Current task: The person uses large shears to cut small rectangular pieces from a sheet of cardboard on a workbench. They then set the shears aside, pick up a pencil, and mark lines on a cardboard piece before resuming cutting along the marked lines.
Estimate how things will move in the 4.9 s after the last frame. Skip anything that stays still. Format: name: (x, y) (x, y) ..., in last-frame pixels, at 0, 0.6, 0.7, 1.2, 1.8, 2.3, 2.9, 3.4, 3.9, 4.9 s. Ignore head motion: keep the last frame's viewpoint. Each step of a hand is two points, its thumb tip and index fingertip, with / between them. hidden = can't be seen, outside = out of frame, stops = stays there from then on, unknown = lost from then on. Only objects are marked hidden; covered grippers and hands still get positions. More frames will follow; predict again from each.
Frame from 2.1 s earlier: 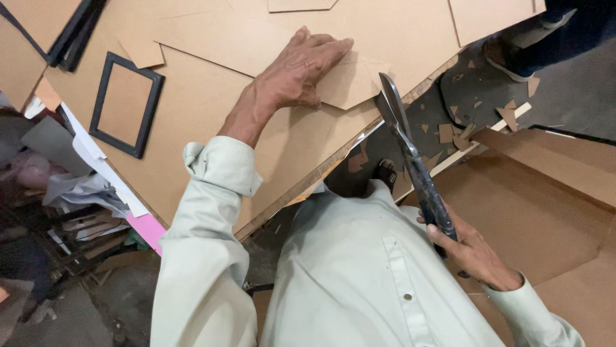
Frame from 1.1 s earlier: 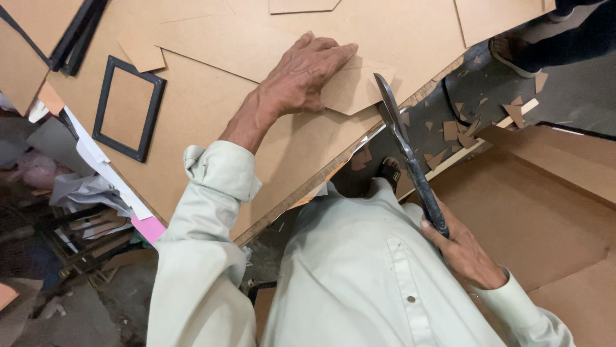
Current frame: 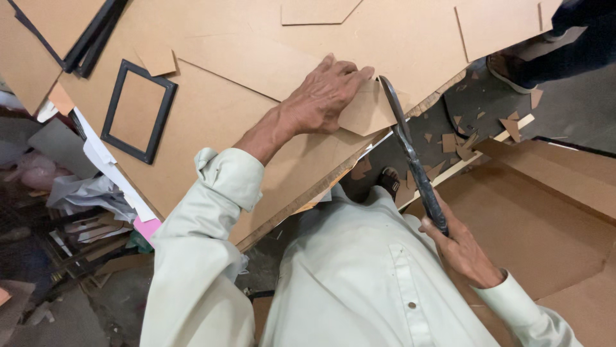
large black metal shears: (414, 162) (423, 164) (424, 165) (422, 166) (430, 207) (399, 189) (394, 180) (393, 177) (389, 165) (385, 160)
long marked cardboard strip: (287, 75) (276, 77) (273, 82) (268, 84) (292, 70) (313, 70) (319, 67) (324, 78) (336, 87) (335, 87)
left hand: (337, 121)/(368, 66) (314, 133)/(349, 64) (327, 134)/(307, 71) (266, 105)/(297, 74) (279, 95)/(299, 40) (321, 95)/(316, 27) (326, 101)/(312, 27) (334, 103)/(313, 32) (357, 106)/(309, 54) (358, 107)/(311, 56)
right hand: (424, 223)/(430, 190) (426, 227)/(427, 222) (428, 226)/(429, 227) (428, 226)/(433, 236) (439, 283)/(436, 281) (398, 257)/(401, 236) (391, 250)/(390, 235) (390, 244)/(390, 230) (381, 231)/(382, 219) (375, 221)/(383, 202)

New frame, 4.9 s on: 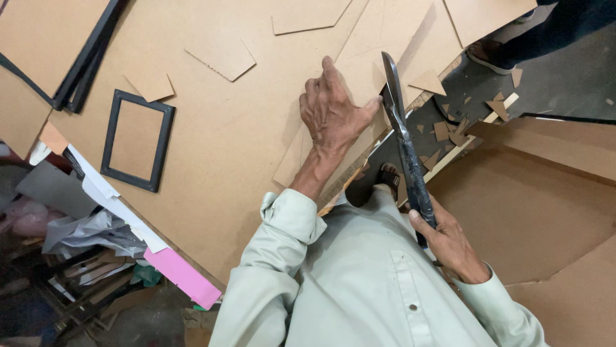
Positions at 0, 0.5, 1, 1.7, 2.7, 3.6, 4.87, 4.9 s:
large black metal shears: (408, 152) (408, 149) (409, 150) (406, 143) (402, 136) (422, 157) (410, 166) (409, 166)
long marked cardboard strip: (353, 87) (354, 87) (353, 90) (353, 93) (348, 116) (285, 111) (301, 92) (301, 92)
left hand: (378, 103)/(326, 59) (378, 104)/(332, 59) (375, 111)/(341, 71) (373, 115)/(345, 79) (378, 135)/(347, 101) (331, 131)/(325, 80) (324, 129)/(340, 57) (323, 129)/(340, 57)
right hand: (410, 214)/(411, 195) (410, 211)/(416, 183) (410, 211)/(413, 185) (406, 203)/(413, 170) (405, 195)/(413, 160) (417, 213)/(419, 225) (430, 227)/(432, 201) (430, 227)/(433, 199)

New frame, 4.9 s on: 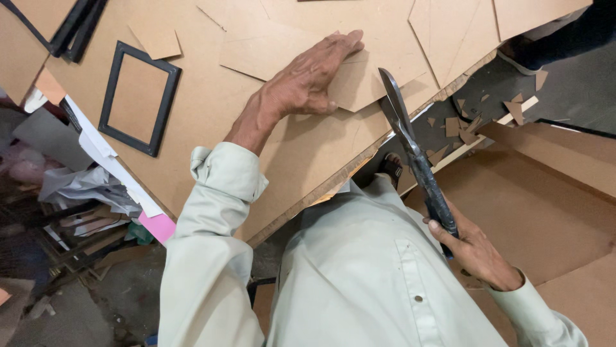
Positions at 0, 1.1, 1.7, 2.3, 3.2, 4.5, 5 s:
large black metal shears: (416, 159) (414, 153) (413, 148) (428, 162) (432, 193) (398, 161) (397, 155)
long marked cardboard strip: (313, 66) (312, 67) (316, 79) (313, 75) (340, 51) (356, 58) (357, 57)
left hand: (331, 109)/(359, 31) (330, 110)/(351, 40) (345, 120)/(366, 52) (267, 79)/(293, 36) (344, 93)/(315, 55) (374, 96)/(331, 51) (372, 100)/(331, 53)
right hand: (428, 224)/(435, 196) (427, 215)/(432, 187) (419, 207)/(426, 210) (432, 220)/(434, 230) (437, 247)/(432, 254) (394, 221)/(394, 206) (394, 216)/(403, 182)

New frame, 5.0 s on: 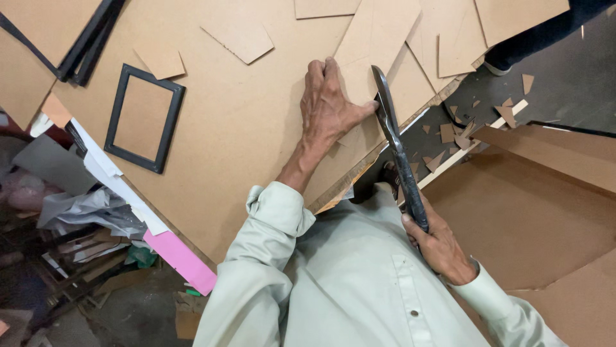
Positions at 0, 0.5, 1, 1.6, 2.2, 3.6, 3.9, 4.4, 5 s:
large black metal shears: (401, 159) (402, 157) (402, 153) (404, 146) (415, 152) (408, 174) (403, 165) (402, 162) (400, 158)
long marked cardboard strip: (358, 67) (361, 78) (361, 91) (360, 110) (321, 106) (326, 88) stops
left hand: (375, 107)/(334, 65) (377, 118)/(336, 69) (380, 129)/(343, 82) (389, 136)/(345, 87) (331, 138)/(335, 68) (311, 117)/(329, 39) (309, 117)/(327, 41) (311, 118)/(327, 44) (319, 118)/(331, 50)
right hand: (403, 218)/(409, 185) (403, 213)/(404, 189) (403, 209)/(404, 186) (406, 200)/(411, 199) (412, 219)/(411, 216) (427, 236)/(421, 218) (417, 228)/(416, 207) (416, 223)/(421, 191) (416, 218)/(419, 196)

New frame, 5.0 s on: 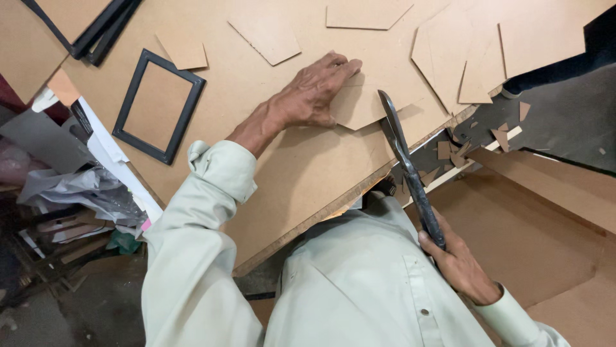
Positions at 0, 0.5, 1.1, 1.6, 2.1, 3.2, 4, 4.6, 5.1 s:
large black metal shears: (411, 175) (411, 174) (421, 179) (431, 183) (452, 179) (432, 174) (423, 169) (421, 166) (418, 161)
long marked cardboard strip: (352, 98) (355, 103) (349, 113) (343, 113) (368, 92) (372, 87) (371, 87) (375, 94) (378, 98)
left hand: (339, 129)/(360, 65) (345, 134)/(364, 71) (322, 128)/(375, 73) (371, 127)/(310, 125) (368, 114)/(340, 105) (364, 98)/(348, 83) (363, 98)/(342, 74) (364, 105)/(350, 82) (368, 110)/(352, 85)
right hand: (421, 235)/(425, 214) (418, 230)/(423, 214) (425, 240)/(425, 236) (443, 242)/(448, 243) (473, 241)/(477, 244) (447, 228)/(439, 216) (441, 222)/(439, 197) (434, 221)/(432, 196) (430, 217)/(428, 214)

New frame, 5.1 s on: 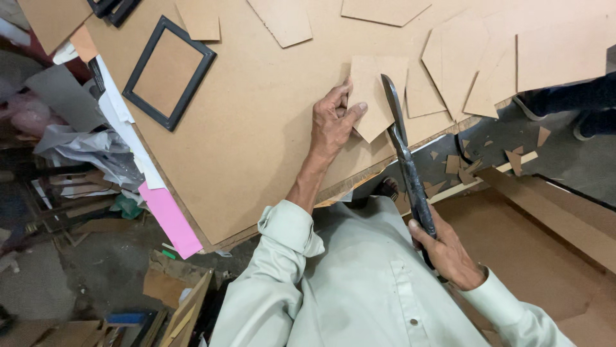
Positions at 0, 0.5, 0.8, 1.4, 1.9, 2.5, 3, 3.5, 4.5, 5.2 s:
large black metal shears: (408, 166) (407, 163) (405, 162) (403, 158) (469, 201) (546, 249) (565, 262) (530, 258) (544, 228) (474, 209)
long marked cardboard strip: (376, 96) (379, 101) (376, 102) (375, 109) (311, 108) (323, 113) stops
pointed cardboard piece with pencil lines: (449, 60) (449, 60) (449, 60) (449, 60) (449, 60) (449, 60) (449, 60) (449, 60) (481, 55) (446, 6)
narrow cardboard offcut: hidden hidden hidden (415, 88) (415, 88) (471, 104) hidden hidden hidden hidden
left hand: (364, 107)/(353, 80) (367, 109)/(357, 85) (366, 111)/(358, 89) (367, 116)/(358, 89) (346, 104)/(337, 76) (457, 61)/(431, 54) (430, 120)/(434, 84) (440, 104)/(432, 57) (467, 48)/(522, 12) (434, 8)/outside
right hand: (410, 223)/(410, 220) (407, 215)/(408, 210) (406, 214)/(409, 218) (399, 203)/(407, 220) (445, 266)/(446, 262) (485, 298)/(484, 293) (494, 308)/(493, 302) (476, 309)/(475, 304) (505, 289)/(503, 287) (487, 274)/(492, 281)

